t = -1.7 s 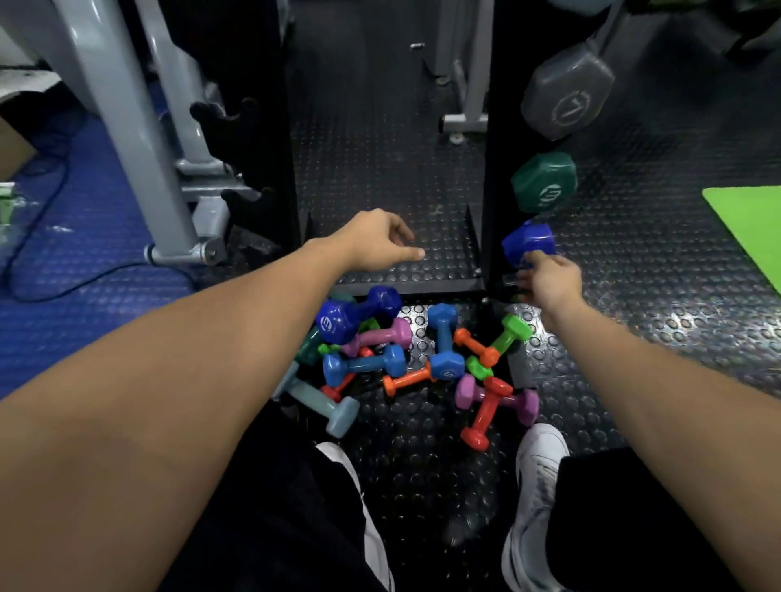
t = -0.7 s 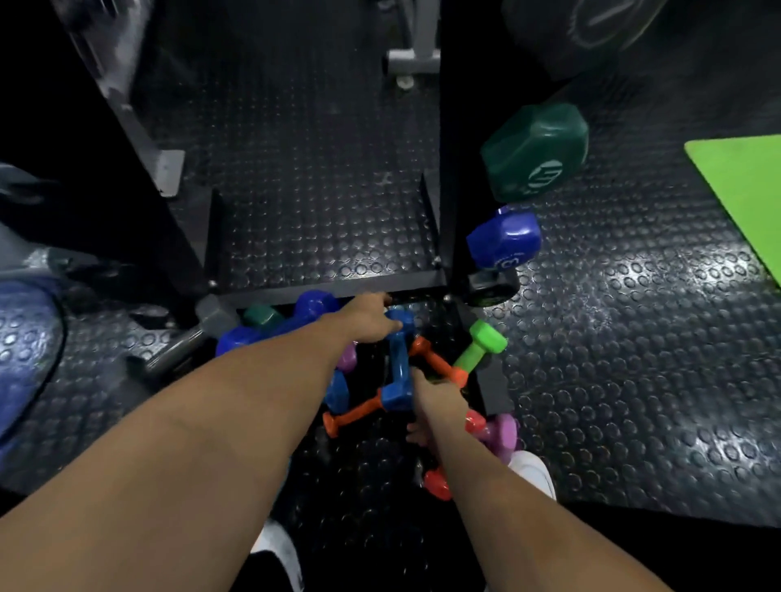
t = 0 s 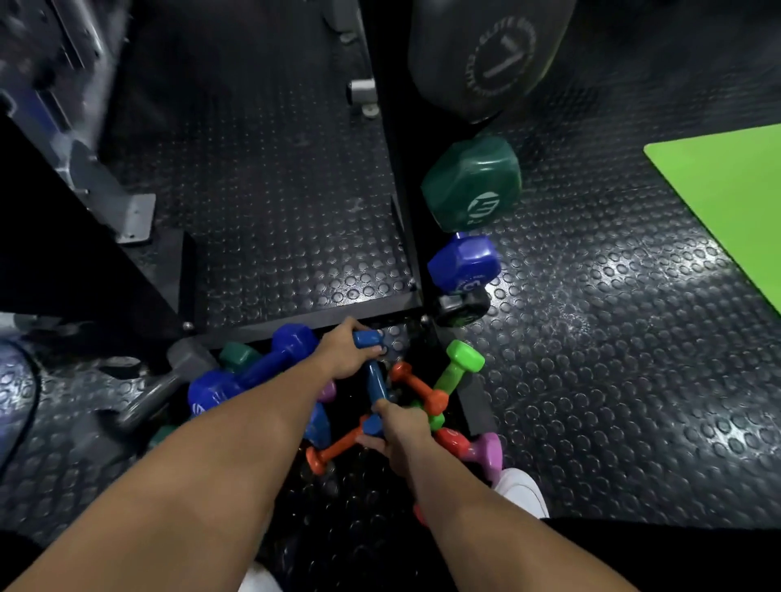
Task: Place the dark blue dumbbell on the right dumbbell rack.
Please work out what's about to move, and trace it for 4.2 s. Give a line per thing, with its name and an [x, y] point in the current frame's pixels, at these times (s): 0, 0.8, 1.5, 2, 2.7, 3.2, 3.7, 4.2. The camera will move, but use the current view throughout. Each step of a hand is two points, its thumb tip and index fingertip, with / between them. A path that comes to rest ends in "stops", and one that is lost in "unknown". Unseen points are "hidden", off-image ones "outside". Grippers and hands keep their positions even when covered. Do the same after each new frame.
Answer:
blue hex dumbbell: [376, 382] [415, 306] hidden hidden hidden hidden hidden hidden
left hand: [380, 351]/[364, 335] [392, 308]/[356, 250] unknown
right hand: [368, 407]/[370, 414] [448, 338]/[448, 308] outside unknown

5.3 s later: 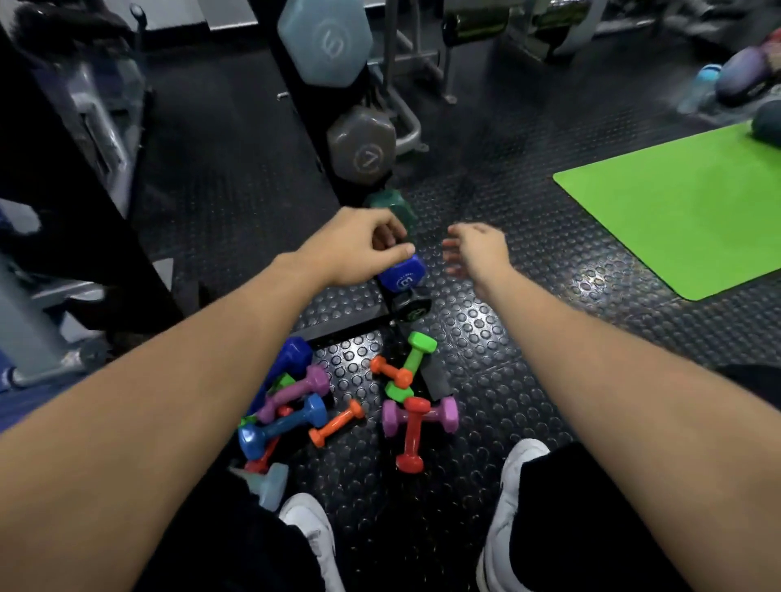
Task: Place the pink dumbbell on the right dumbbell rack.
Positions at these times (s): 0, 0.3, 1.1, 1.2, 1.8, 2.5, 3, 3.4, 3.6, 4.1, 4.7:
pink hex dumbbell: [420, 415] [420, 415] [435, 409] [435, 411] [410, 407] [427, 404] [436, 374] [446, 287] [460, 219] hidden hidden
left hand: [414, 250]/[403, 240] [417, 308]/[406, 308] [425, 390]/[408, 412] [423, 394]/[412, 410] [395, 435]/[381, 432] [400, 408]/[389, 425] [407, 373]/[398, 381] [421, 297]/[399, 291] [432, 245]/[402, 234] outside unknown
right hand: [452, 233]/[448, 235] [455, 317]/[448, 320] [455, 416]/[447, 408] [453, 419]/[445, 411] [429, 415]/[420, 397] [433, 395]/[438, 383] [440, 372]/[449, 363] [464, 293]/[477, 281] [483, 219]/[494, 230] outside outside

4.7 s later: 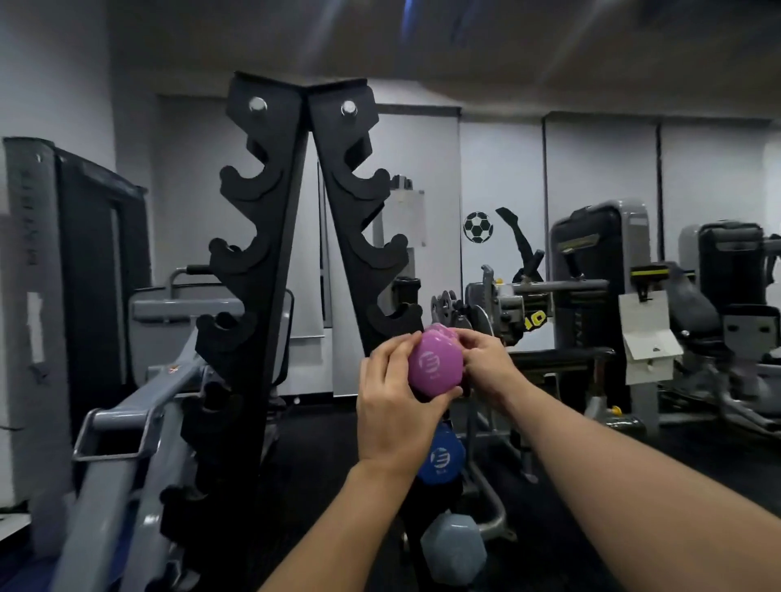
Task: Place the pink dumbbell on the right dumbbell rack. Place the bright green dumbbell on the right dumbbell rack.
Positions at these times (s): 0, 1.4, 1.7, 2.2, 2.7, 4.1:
pink hex dumbbell: [436, 361] [424, 379] [427, 387] [428, 392] [423, 379] hidden
left hand: [461, 394]/[416, 336] [434, 403]/[418, 343] [430, 406]/[417, 344] [434, 406]/[410, 334] [427, 431]/[401, 383] outside
right hand: [446, 347]/[437, 336] [426, 360]/[426, 364] [419, 351]/[414, 366] [428, 360]/[423, 378] [429, 350]/[425, 366] outside

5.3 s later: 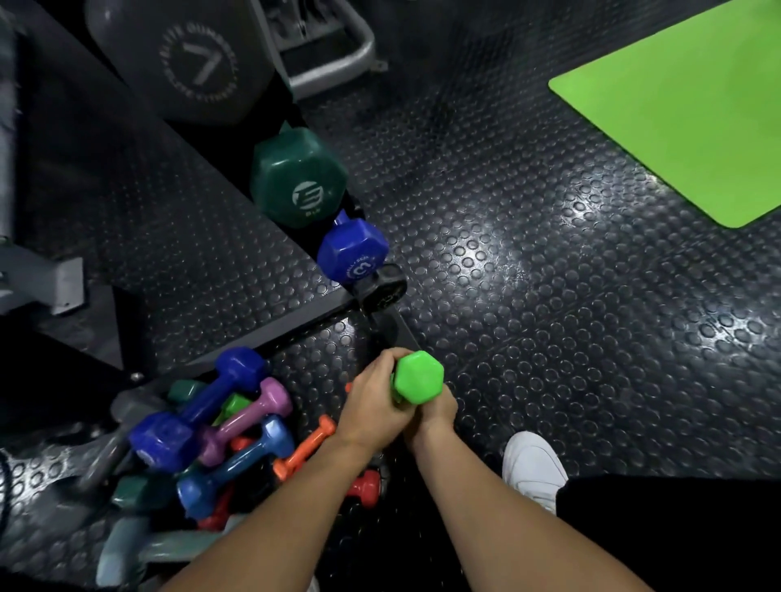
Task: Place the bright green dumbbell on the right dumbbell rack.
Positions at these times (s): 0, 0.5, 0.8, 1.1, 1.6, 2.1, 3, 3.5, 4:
bright green hex dumbbell: [417, 378] [426, 434] [444, 378] [414, 391] hidden hidden hidden hidden hidden
left hand: [412, 399]/[411, 359] [420, 389]/[417, 333] [428, 389]/[390, 342] [414, 357]/[407, 328] [553, 338]/[489, 249] unknown
right hand: [413, 372]/[408, 375] [419, 341]/[417, 336] [424, 330]/[448, 296] [399, 353]/[406, 310] [491, 297]/[442, 258] unknown

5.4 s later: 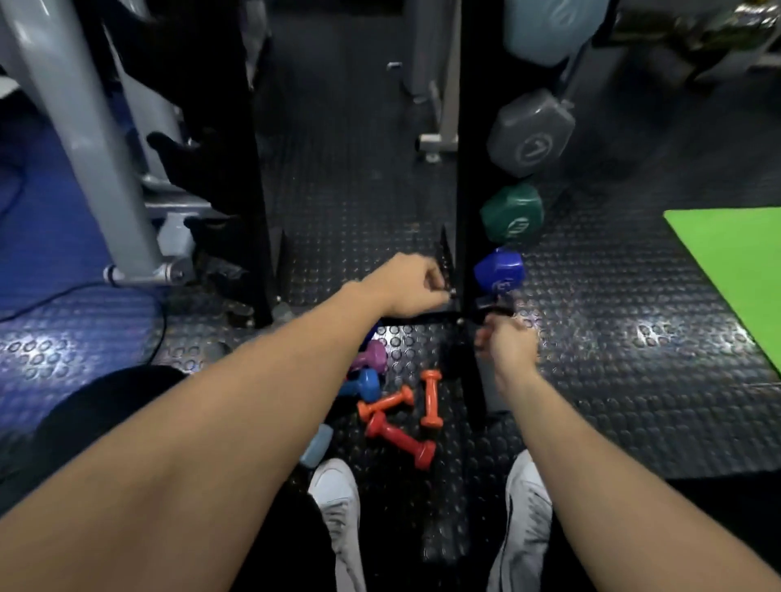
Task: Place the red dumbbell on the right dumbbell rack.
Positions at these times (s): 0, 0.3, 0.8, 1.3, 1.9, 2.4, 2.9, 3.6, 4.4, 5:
red hex dumbbell: [400, 439] [400, 439] [409, 456] [413, 424] [479, 304] outside hidden hidden hidden hidden
left hand: [448, 296]/[440, 291] [420, 385]/[415, 382] [386, 417]/[380, 405] [399, 391]/[392, 383] [474, 282]/[467, 267] outside unknown
right hand: [488, 325]/[485, 321] [449, 419]/[441, 421] [420, 435]/[426, 447] [430, 419]/[437, 425] [513, 307]/[518, 306] outside unknown

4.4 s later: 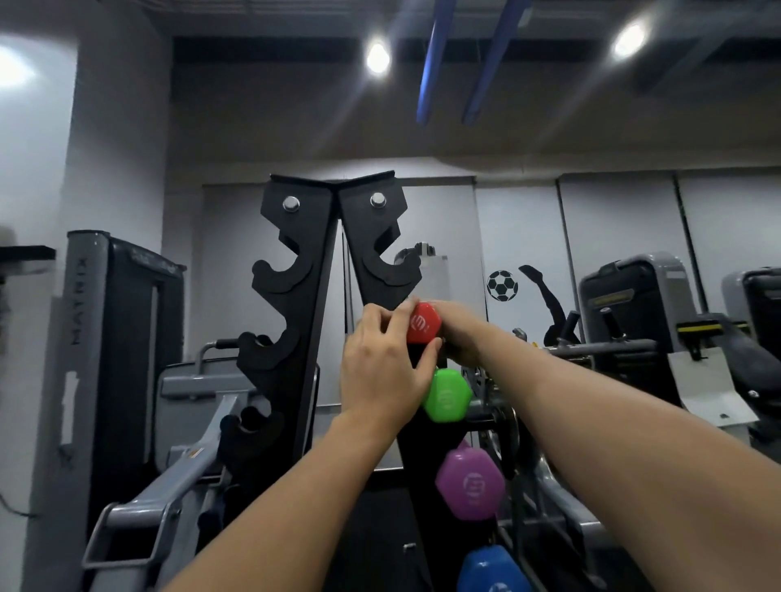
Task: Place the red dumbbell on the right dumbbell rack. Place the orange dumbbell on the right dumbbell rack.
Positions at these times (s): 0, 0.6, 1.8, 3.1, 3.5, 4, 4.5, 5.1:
small orange dumbbell: hidden hidden outside outside outside [490, 299] [420, 234] [400, 247]
left hand: [437, 341]/[412, 295] [446, 441]/[429, 419] outside outside [648, 587]/[631, 526] [474, 299]/[463, 254] [415, 243]/[407, 203] [410, 261]/[395, 227]
right hand: [413, 312]/[409, 324] [491, 365]/[488, 368] unknown

